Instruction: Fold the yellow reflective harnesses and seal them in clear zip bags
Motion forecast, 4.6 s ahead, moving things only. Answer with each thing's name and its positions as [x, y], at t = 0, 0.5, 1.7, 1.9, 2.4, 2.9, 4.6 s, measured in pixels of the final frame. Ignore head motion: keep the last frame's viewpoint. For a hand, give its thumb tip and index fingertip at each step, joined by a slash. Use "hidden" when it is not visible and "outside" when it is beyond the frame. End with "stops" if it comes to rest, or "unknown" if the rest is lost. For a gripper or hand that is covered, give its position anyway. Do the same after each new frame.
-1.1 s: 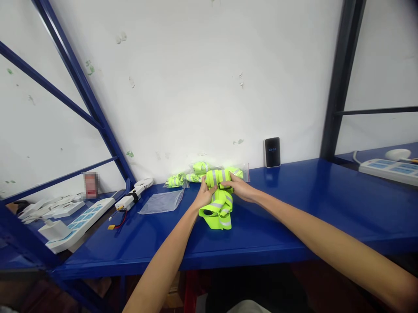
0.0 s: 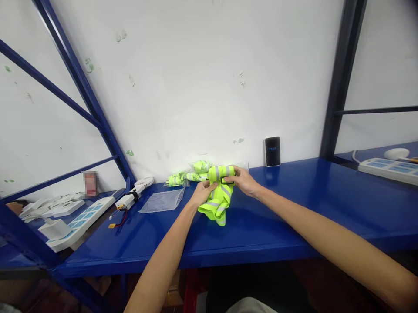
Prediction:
yellow reflective harness: [218, 193] [220, 183] [219, 184] [215, 190] [218, 193] [221, 191] [222, 186]
clear zip bag: [163, 201] [163, 201] [163, 201] [163, 201] [163, 201] [163, 201] [194, 196]
left hand: [221, 184]/[220, 183] [221, 185]/[223, 187] [218, 184]/[215, 186] [212, 182]/[209, 188] [216, 183]/[219, 184] [214, 177]/[212, 188] [213, 186]/[213, 196]
right hand: [225, 179]/[223, 171] [229, 174]/[226, 164] [223, 197]/[222, 191] [217, 201]/[222, 198] [217, 205]/[214, 177] [215, 184]/[216, 174] [226, 172]/[226, 176]

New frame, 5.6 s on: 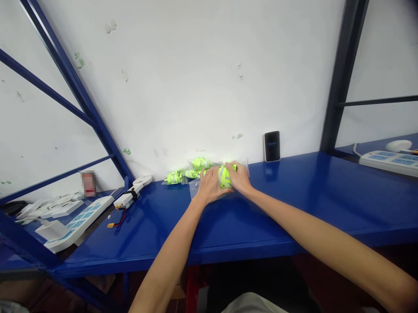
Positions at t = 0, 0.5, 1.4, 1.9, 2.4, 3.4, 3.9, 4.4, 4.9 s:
yellow reflective harness: [225, 177] [220, 180] [216, 184] [214, 183] [213, 188] [206, 192] stops
clear zip bag: [204, 186] [201, 185] [214, 184] [212, 184] [215, 185] [206, 191] stops
left hand: [232, 190]/[224, 169] [226, 192]/[218, 170] [220, 189]/[220, 175] [224, 187]/[218, 171] [212, 177]/[214, 167] [213, 175]/[212, 173] [213, 174]/[213, 179] stops
right hand: [227, 163]/[227, 170] [218, 173]/[215, 172] [215, 185]/[213, 185] [220, 179]/[215, 179] [222, 172]/[222, 173] [215, 182]/[214, 183] [215, 183]/[215, 184] [216, 183]/[216, 186] [216, 184]/[219, 188]

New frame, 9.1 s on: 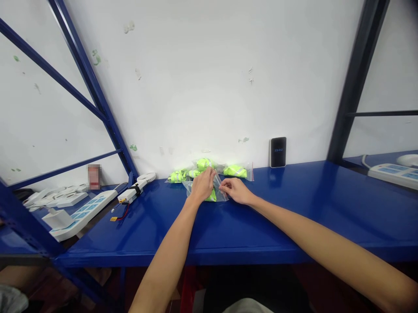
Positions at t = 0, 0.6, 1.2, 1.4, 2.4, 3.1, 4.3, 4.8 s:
yellow reflective harness: [210, 194] [211, 190] [209, 189] [211, 189] [215, 186] [213, 186] [208, 188] [211, 185]
clear zip bag: [211, 190] [210, 187] [209, 185] [210, 185] [217, 184] [217, 187] [214, 188] [215, 184]
left hand: [214, 173]/[214, 177] [208, 170]/[210, 173] [203, 168]/[205, 171] [204, 170]/[207, 172] [220, 176]/[219, 175] [223, 182]/[219, 184] [219, 177]/[219, 182] [200, 175]/[199, 174]
right hand: [219, 188]/[221, 192] [223, 186]/[222, 188] [221, 184]/[221, 186] [219, 182]/[220, 185] [225, 179]/[225, 182] [223, 180]/[223, 184] [225, 177]/[228, 182] [228, 179]/[229, 183]

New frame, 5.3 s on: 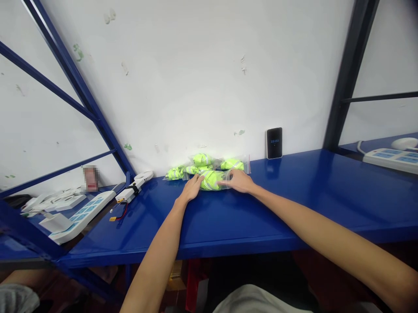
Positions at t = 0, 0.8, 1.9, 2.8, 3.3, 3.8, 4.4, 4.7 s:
yellow reflective harness: [210, 180] [212, 179] [242, 156] [252, 157] [260, 157] stops
clear zip bag: [212, 179] [213, 178] [179, 186] [168, 189] stops
yellow reflective harness: [233, 164] [233, 164] [233, 164] [233, 164] [232, 163] [226, 170] [218, 167] [217, 169]
clear zip bag: [235, 164] [235, 164] [235, 164] [235, 164] [233, 163] [228, 171] [218, 175] [219, 176]
left hand: [204, 176]/[202, 183] [202, 175]/[199, 174] [163, 179]/[164, 182] [186, 179]/[191, 179] [216, 187]/[225, 188] [218, 179]/[219, 182] [218, 176]/[215, 182] [217, 174]/[216, 181]
right hand: [220, 185]/[229, 183] [221, 185]/[223, 175] [244, 156]/[247, 153] [252, 152]/[254, 151] [244, 163]/[247, 167] [235, 168]/[237, 172] [218, 178]/[218, 182] [219, 176]/[220, 181]

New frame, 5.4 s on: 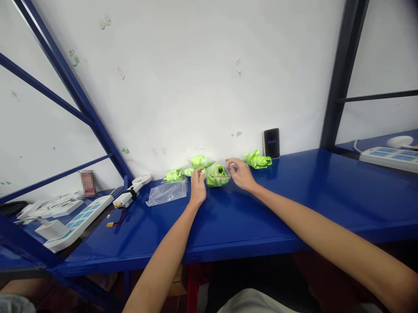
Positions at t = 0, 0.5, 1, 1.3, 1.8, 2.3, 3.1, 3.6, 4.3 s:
yellow reflective harness: [217, 175] [222, 178] [214, 183] [208, 175] [212, 174] [238, 171] [257, 172] stops
clear zip bag: [217, 174] [225, 178] [219, 182] [213, 177] [214, 175] [206, 172] [169, 187] [162, 194] [162, 194]
yellow reflective harness: [200, 161] [200, 161] [200, 161] [200, 161] [200, 161] [200, 161] [200, 161] [199, 161] [203, 179]
clear zip bag: [202, 161] [202, 161] [202, 161] [202, 161] [202, 161] [202, 161] [202, 161] [203, 162] [209, 178]
left hand: [203, 174]/[204, 170] [208, 179]/[209, 179] [201, 178]/[205, 184] [192, 173]/[198, 175] [197, 171]/[202, 170] [181, 173]/[181, 172] [162, 181]/[160, 180] [181, 189]/[179, 195] [207, 175]/[211, 173]
right hand: [232, 169]/[227, 169] [229, 172]/[231, 174] [222, 182]/[225, 177] [220, 186]/[220, 183] [219, 181]/[216, 177] [246, 172]/[241, 166] [261, 159]/[258, 154] [220, 157]/[218, 162] [218, 175]/[218, 178]

